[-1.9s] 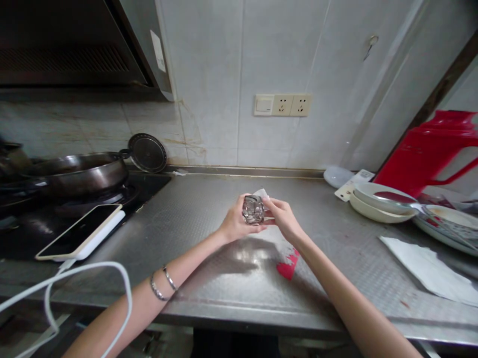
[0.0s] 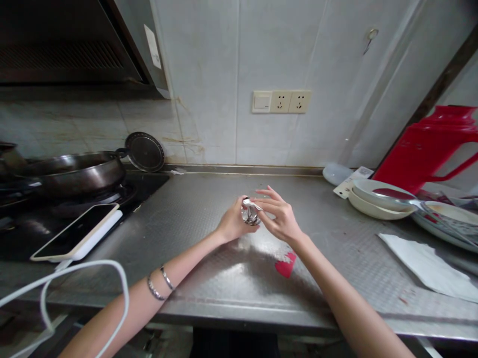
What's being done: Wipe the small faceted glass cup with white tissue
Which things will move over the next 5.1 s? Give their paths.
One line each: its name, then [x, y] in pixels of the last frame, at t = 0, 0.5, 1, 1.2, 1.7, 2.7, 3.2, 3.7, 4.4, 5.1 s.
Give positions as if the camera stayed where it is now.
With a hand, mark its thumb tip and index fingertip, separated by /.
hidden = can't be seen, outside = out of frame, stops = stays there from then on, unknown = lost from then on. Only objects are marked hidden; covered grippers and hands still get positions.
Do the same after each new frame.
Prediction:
small faceted glass cup: [251, 212] [254, 210] [249, 207] [247, 204] [251, 207] [242, 201] [242, 200] [247, 202] [250, 205] [253, 212]
small folded white tissue: [249, 204] [258, 197] [247, 203] [247, 207] [255, 197] [244, 209] [254, 204] [257, 193] stops
left hand: [260, 227]/[252, 200] [266, 227]/[255, 201] [263, 220]/[253, 202] [263, 216]/[253, 204] [267, 219]/[255, 201] [253, 213]/[243, 199] [258, 207]/[247, 201] [261, 212]/[256, 206] [260, 229]/[249, 190] [263, 232]/[251, 197]
right hand: [257, 210]/[246, 207] [265, 201]/[256, 198] [256, 211]/[244, 208] [257, 210]/[245, 209] [262, 205]/[250, 201] [250, 216]/[242, 216] [258, 208]/[250, 209] [258, 206]/[251, 190] [249, 211]/[249, 195] [261, 198]/[253, 198]

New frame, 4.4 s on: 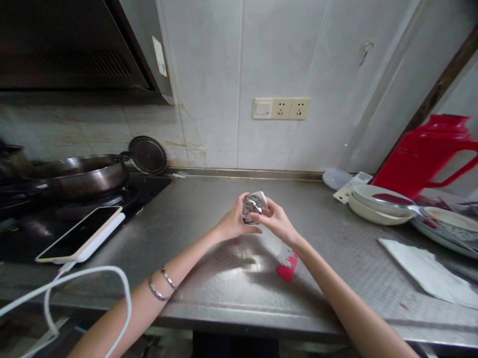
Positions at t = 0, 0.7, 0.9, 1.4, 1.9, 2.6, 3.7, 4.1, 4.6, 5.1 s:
small folded white tissue: [259, 198] [259, 200] [256, 202] [265, 197] [251, 209] [246, 214] [255, 201] [247, 207] [251, 206] [244, 217]
left hand: [262, 233]/[251, 194] [265, 235]/[253, 201] [264, 233]/[252, 200] [261, 230]/[248, 199] [260, 227]/[246, 199] [256, 224]/[244, 199] unknown
right hand: [251, 214]/[251, 199] [263, 202]/[256, 202] [260, 207]/[252, 202] [267, 200]/[258, 196] [259, 211]/[248, 205] [256, 217]/[242, 213] [262, 207]/[252, 201] [257, 217]/[242, 209] [263, 213]/[247, 204] [253, 219]/[240, 216]

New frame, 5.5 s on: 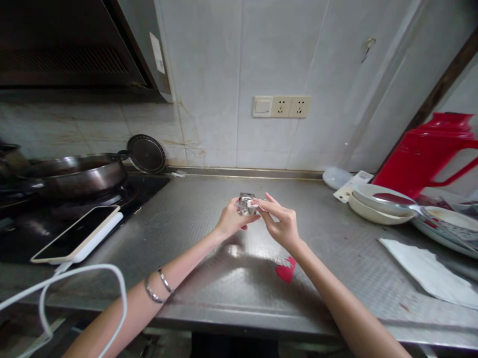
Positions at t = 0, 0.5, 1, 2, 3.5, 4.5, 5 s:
small faceted glass cup: [246, 204] [245, 206] [249, 213] [247, 215] [251, 225] [247, 219] [245, 216]
small folded white tissue: [252, 205] [267, 198] [257, 202] [241, 218] [250, 218] [252, 220] [233, 225]
left hand: [260, 216]/[249, 202] [259, 220]/[243, 194] [262, 229]/[246, 201] [239, 198]/[249, 215] [245, 204]/[258, 233] unknown
right hand: [261, 211]/[252, 206] [271, 195]/[265, 195] [258, 203]/[254, 211] [255, 230]/[239, 218] [264, 222]/[247, 217] [265, 235]/[248, 223] [246, 237]/[228, 225]

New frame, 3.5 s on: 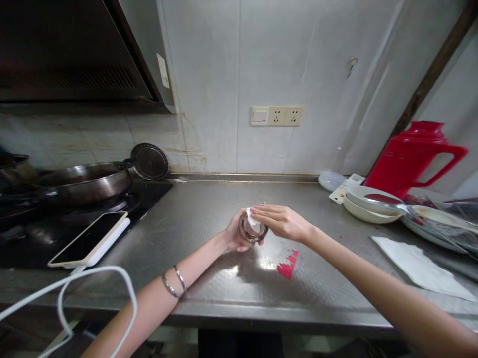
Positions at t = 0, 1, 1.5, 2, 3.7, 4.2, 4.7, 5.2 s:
small faceted glass cup: [253, 226] [250, 221] [248, 218] [250, 220] [255, 220] [253, 221] [241, 210] [248, 215]
small folded white tissue: [253, 219] [255, 221] [238, 225] [247, 209] [240, 230] [258, 208] [251, 215] [238, 223]
right hand: [266, 222]/[250, 218] [267, 234]/[251, 223] [250, 236]/[234, 225] [256, 216]/[243, 212] [252, 236]/[237, 231] [268, 213]/[256, 209] [262, 225]/[249, 214] [249, 234]/[235, 224]

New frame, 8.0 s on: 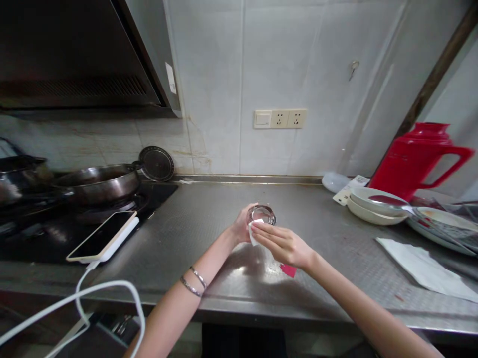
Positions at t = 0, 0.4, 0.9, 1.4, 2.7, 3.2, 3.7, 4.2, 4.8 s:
small faceted glass cup: [261, 220] [258, 225] [260, 220] hidden [255, 218] [254, 216] [258, 217] [254, 214] [256, 211]
small folded white tissue: [255, 231] [273, 226] [261, 212] [254, 219] [255, 209] [258, 210] [252, 224] [259, 219] [279, 191]
left hand: [258, 204]/[269, 217] [260, 207]/[271, 227] [256, 205]/[269, 226] unknown
right hand: [269, 243]/[253, 236] [287, 237]/[271, 231] [276, 219]/[260, 213] [265, 231]/[251, 218] [264, 219]/[251, 208] [268, 222]/[253, 210] [264, 234]/[249, 221] [266, 233]/[251, 221] [284, 190]/[278, 192]

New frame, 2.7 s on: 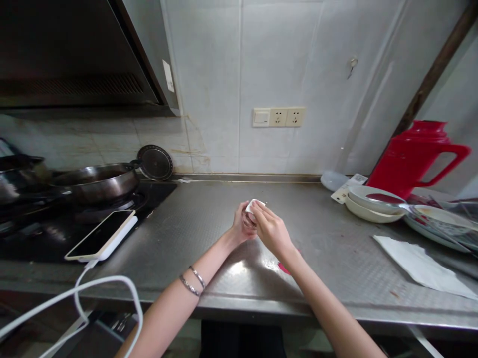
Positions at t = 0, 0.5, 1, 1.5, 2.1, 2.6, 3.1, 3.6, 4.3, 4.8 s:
small faceted glass cup: [252, 216] [252, 214] [255, 215] [252, 212] [254, 209] [260, 214] [262, 214] [261, 213] [264, 210] [261, 207]
small folded white tissue: [252, 207] [255, 208] [249, 223] [256, 217] [277, 190] [268, 205] [266, 203] [263, 203] [269, 200] [269, 199]
left hand: [248, 201]/[254, 215] [247, 200]/[256, 213] [248, 201]/[257, 214] [243, 198]/[258, 208] [255, 201]/[255, 198] [269, 229]/[254, 196] [272, 228]/[255, 195] [271, 221]/[252, 197] [273, 220]/[252, 195] [271, 217]/[253, 197]
right hand: [261, 217]/[248, 206] [265, 220]/[250, 208] [261, 232]/[246, 219] [264, 231]/[248, 219] [281, 189]/[275, 190] [267, 203]/[265, 206] [263, 201]/[256, 203] [266, 200]/[256, 201] [272, 199]/[264, 197] [270, 200]/[263, 195]

